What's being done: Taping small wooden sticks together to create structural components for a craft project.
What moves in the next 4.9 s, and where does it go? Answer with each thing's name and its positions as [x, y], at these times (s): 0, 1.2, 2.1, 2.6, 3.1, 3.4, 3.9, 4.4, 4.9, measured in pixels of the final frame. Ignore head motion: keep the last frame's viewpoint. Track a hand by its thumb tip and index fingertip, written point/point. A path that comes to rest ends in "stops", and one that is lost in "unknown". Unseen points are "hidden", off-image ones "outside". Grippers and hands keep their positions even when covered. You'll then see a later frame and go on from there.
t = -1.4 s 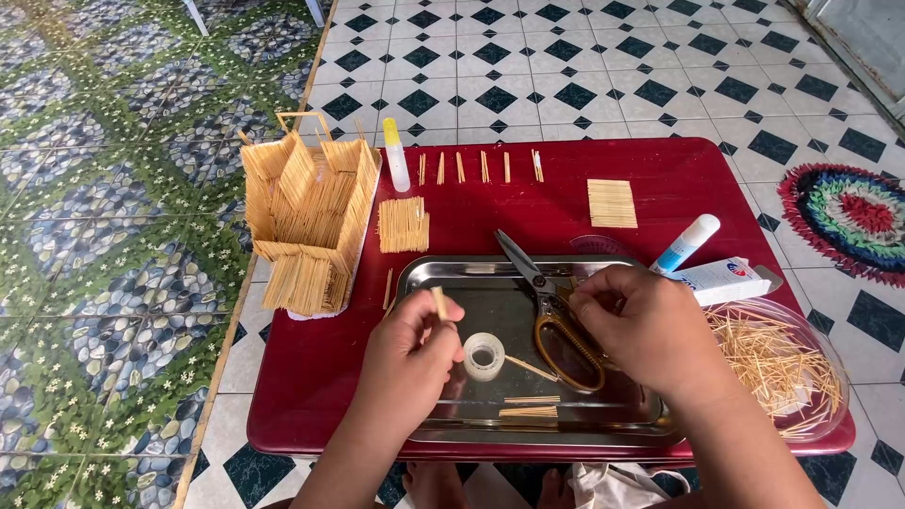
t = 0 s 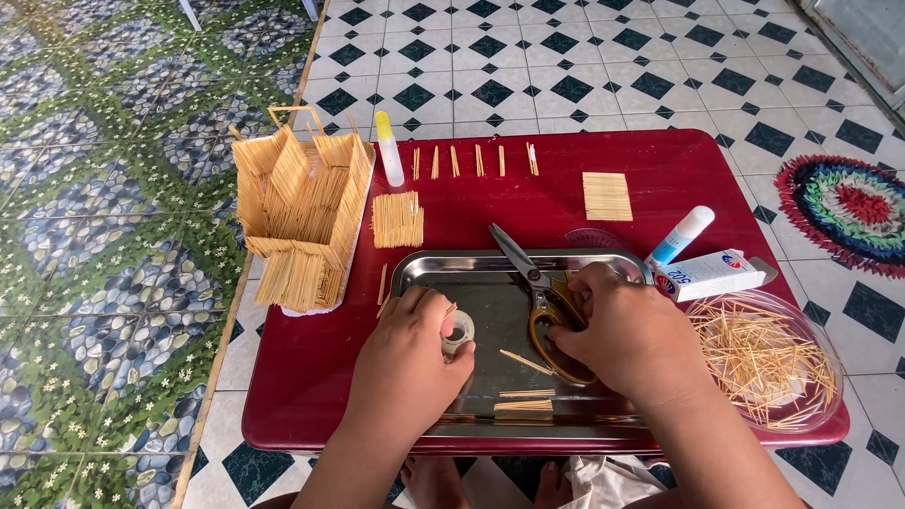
yellow-handled scissors: [542, 294] [584, 245] [585, 244] [607, 254] [600, 252] [604, 253] [601, 264] [586, 273] [585, 268]
roll of clear tape: [457, 332] [467, 307] stops
small taped stick bundle: [450, 311] [453, 271] hidden hidden [416, 297] [416, 297] [416, 297] hidden hidden
small taped stick bundle: hidden hidden hidden [574, 291] hidden hidden hidden [479, 293] [485, 289]
left hand: [468, 348]/[441, 339] [456, 288]/[452, 276] [420, 300]/[419, 295] [488, 301]/[490, 294] [577, 320]/[560, 279] [597, 325]/[558, 279] [573, 335]/[541, 287] [496, 330]/[471, 283] [497, 320]/[491, 306]
right hand: [552, 333]/[579, 291] [594, 291]/[609, 262] [595, 288]/[610, 260] [615, 289]/[631, 265] [606, 288]/[621, 268] [608, 291]/[621, 269] [598, 298]/[616, 278] [590, 315]/[611, 297] [555, 386]/[549, 386]

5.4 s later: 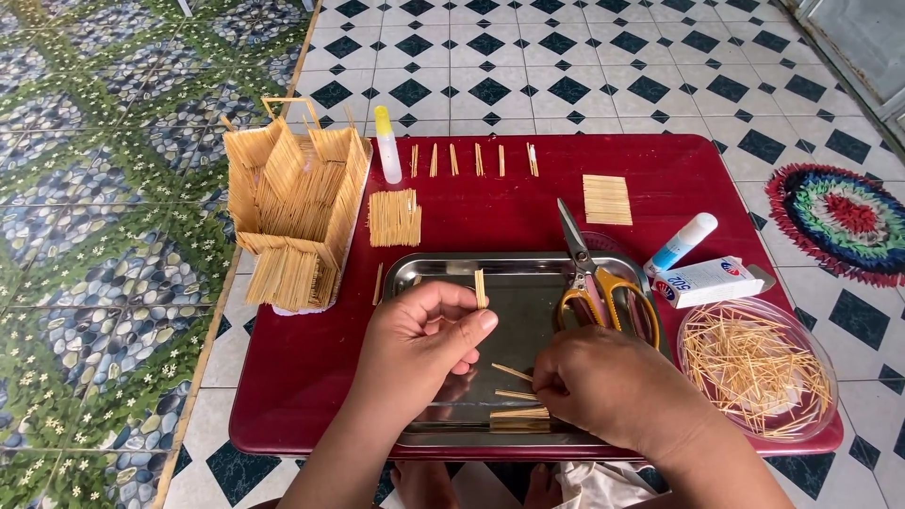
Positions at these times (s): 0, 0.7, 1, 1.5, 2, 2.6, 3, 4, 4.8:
small taped stick bundle: [479, 288] [476, 306] [480, 317] [488, 329] [481, 290] [477, 288] [475, 284] [503, 316] [537, 290]
thin taped stick bundle: [516, 394] [529, 311] [529, 315] [529, 325] [510, 380] [529, 403] stops
thin wooden stick piece: [513, 372] [513, 372] [513, 372] [513, 372] [513, 372] [513, 372] [507, 377] [527, 385] [527, 385]
left hand: [491, 317]/[488, 311] [489, 322]/[480, 317] [493, 325]/[483, 315] [500, 327]/[490, 323] [491, 322]/[488, 315] [488, 318]/[488, 311] [485, 315]/[485, 308] [502, 330]/[502, 325] [379, 261]/[392, 254]
right hand: [548, 395]/[543, 398] [534, 318]/[535, 320] [542, 324]/[543, 322] [540, 325]/[539, 324] [542, 389]/[545, 390] [552, 397]/[551, 403] [535, 380]/[541, 388] [506, 337]/[498, 320] [533, 312]/[534, 305]

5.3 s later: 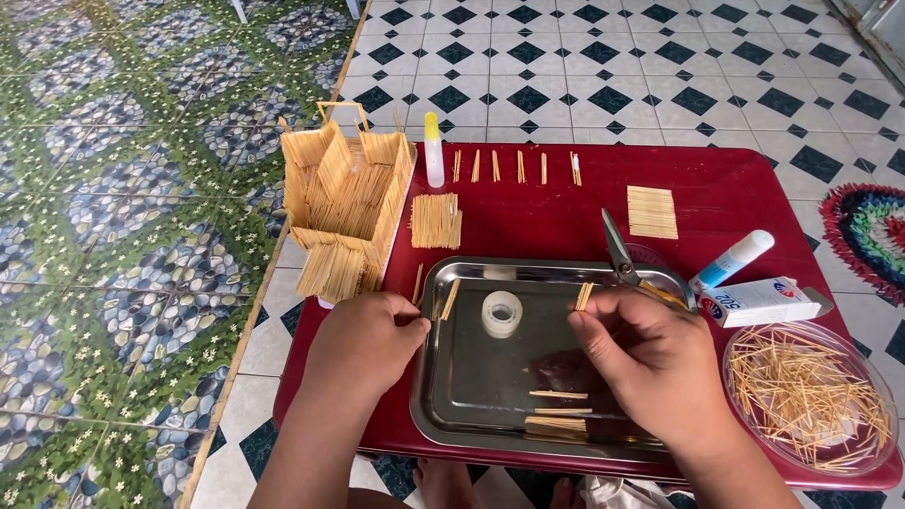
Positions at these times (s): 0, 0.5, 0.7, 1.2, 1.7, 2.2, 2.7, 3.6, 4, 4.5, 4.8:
small taped stick bundle: [583, 296] [582, 298] [582, 298] [586, 300] [596, 295] [576, 328] [577, 338] [576, 341] [574, 302] [582, 320] [584, 324]
thin taped stick bundle: [417, 283] [419, 279] [418, 277] [420, 277] [500, 267] [535, 323] [540, 336] [542, 339] [501, 296] [507, 296] [511, 291]
single wooden stick: hidden hidden hidden [421, 285] [427, 288] [440, 294] stops
left hand: [423, 322]/[422, 322] [419, 291]/[406, 308] [418, 291]/[407, 307] [411, 291]/[397, 306] [491, 301]/[479, 305] [525, 319]/[538, 311] [532, 326]/[546, 315] [535, 328]/[547, 316] [503, 294]/[508, 290] [509, 298]/[515, 289] [510, 308]/[517, 296]
right hand: [579, 317]/[580, 316] [578, 318]/[578, 321] [577, 319]/[577, 321] [577, 319]/[580, 323] [577, 319]/[580, 316] [557, 337]/[553, 320] [561, 334]/[556, 314] [561, 335]/[558, 318] [575, 325]/[573, 337] [582, 339]/[592, 350] [583, 403]/[582, 409]

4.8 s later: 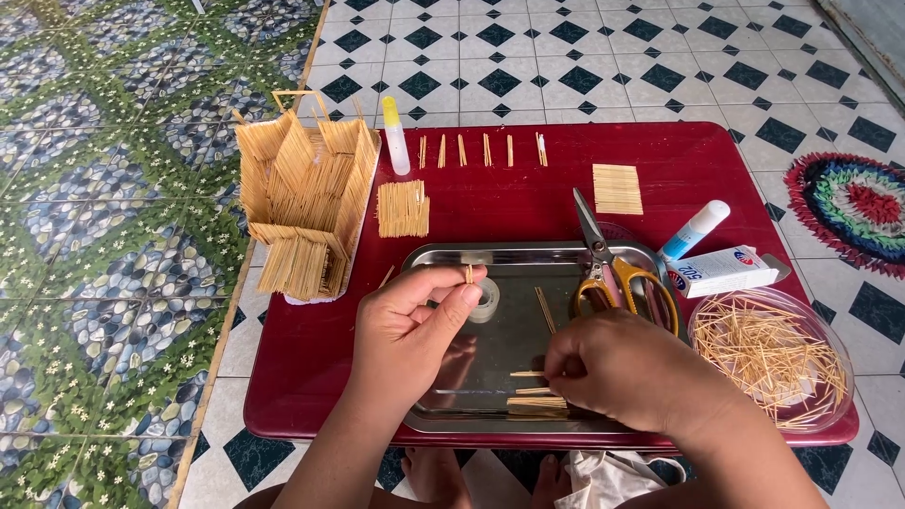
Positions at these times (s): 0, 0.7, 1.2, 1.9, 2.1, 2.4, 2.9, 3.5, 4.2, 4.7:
thin taped stick bundle: [470, 274] [460, 268] [488, 304] [503, 328] [500, 322] [506, 318] [508, 326] [508, 332] [393, 251] [487, 285]
thin taped stick bundle: [536, 390] [517, 347] [534, 308] [528, 315] [526, 314] [516, 316] [519, 322] [520, 329] [545, 261] [494, 282]
left hand: [473, 292]/[480, 280] [468, 288]/[473, 275] [493, 307]/[493, 299] [511, 321]/[507, 312] [515, 326]/[505, 313] [513, 321]/[508, 316] [514, 324]/[513, 319] [513, 327]/[516, 324] [419, 265]/[414, 257] [506, 310]/[507, 321]
right hand: [553, 381]/[553, 388] [542, 361]/[543, 366] [536, 310]/[538, 306] [530, 311]/[529, 311] [529, 310]/[529, 312] [523, 316]/[522, 311] [517, 320]/[514, 309] [517, 320]/[514, 315] [553, 288]/[552, 283] [514, 320]/[508, 310]

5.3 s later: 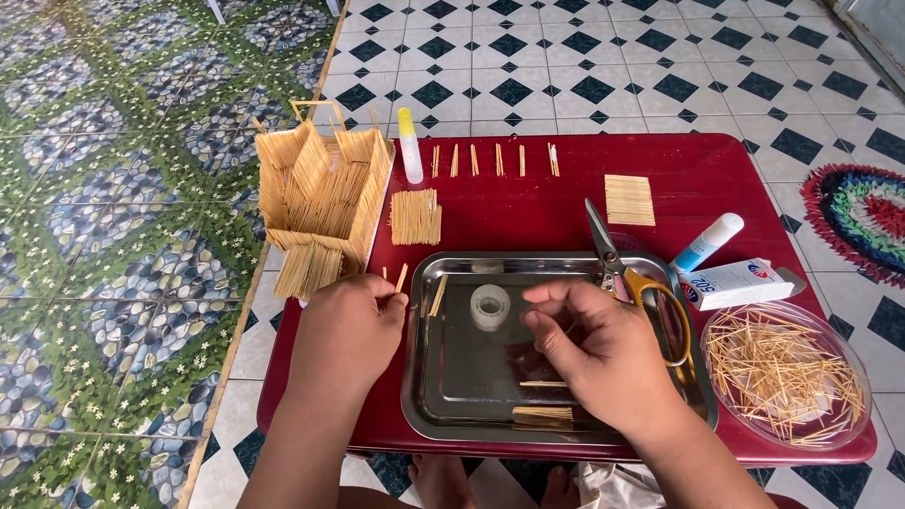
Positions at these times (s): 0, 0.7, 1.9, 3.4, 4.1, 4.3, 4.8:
thin taped stick bundle: [402, 277] [403, 285] [500, 294] [504, 282] [518, 327] [509, 314] [496, 286]
thin taped stick bundle: [403, 279] [408, 289] [528, 302] [559, 315] [557, 326] [549, 325] [555, 314]
left hand: [401, 300]/[399, 300] [391, 295]/[390, 311] [517, 323]/[520, 334] [501, 311]/[505, 296] [515, 323]/[516, 313] [512, 319]/[512, 313] [499, 307]/[502, 292]
right hand: [531, 319]/[526, 302] [532, 319]/[524, 304] [530, 322]/[522, 313] [564, 312]/[557, 304] [540, 324]/[535, 315] [551, 344]/[536, 327] [550, 397]/[546, 394]

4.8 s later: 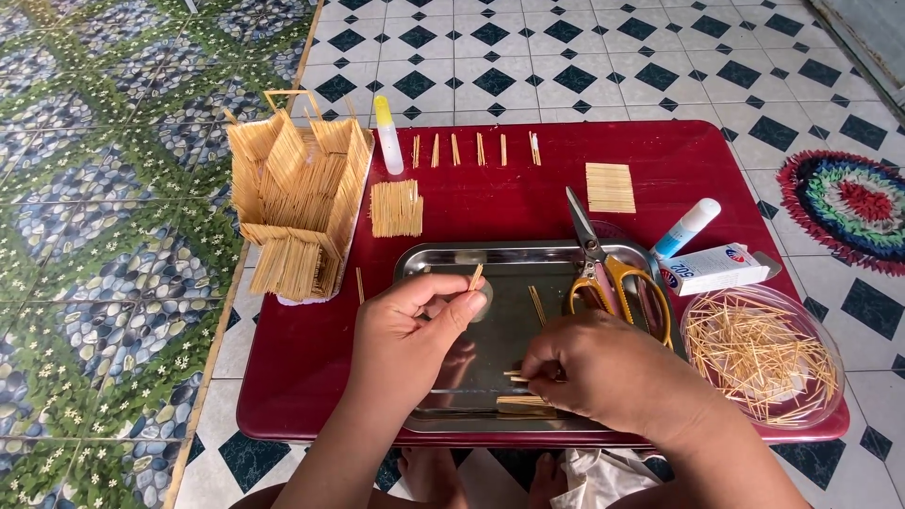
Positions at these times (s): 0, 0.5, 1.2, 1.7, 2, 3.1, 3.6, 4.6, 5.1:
thin taped stick bundle: [477, 277] [478, 276] [456, 265] [474, 281] [463, 269] [454, 261] [458, 257] [380, 264] [376, 284]
thin taped stick bundle: [534, 304] [534, 304] [534, 304] [534, 304] [534, 304] [534, 304] [534, 304] [537, 282] [536, 283]
thin wooden stick piece: [518, 373] [518, 373] [542, 293] [523, 369] [531, 373] stops
left hand: [480, 298]/[483, 283] [480, 299]/[485, 284] [463, 290]/[466, 273] [475, 299]/[478, 282] [466, 294]/[478, 281] [456, 284]/[475, 276] [461, 287]/[468, 283] [384, 292]/[377, 285] [385, 310]/[374, 305]
right hand: [533, 387]/[530, 384] [533, 370]/[530, 373] [551, 304]/[559, 305] [550, 377]/[548, 377] [547, 339]/[536, 338] [553, 303]/[545, 297] [560, 298]/[552, 286] [554, 303]/[543, 288] [542, 293]/[529, 301]

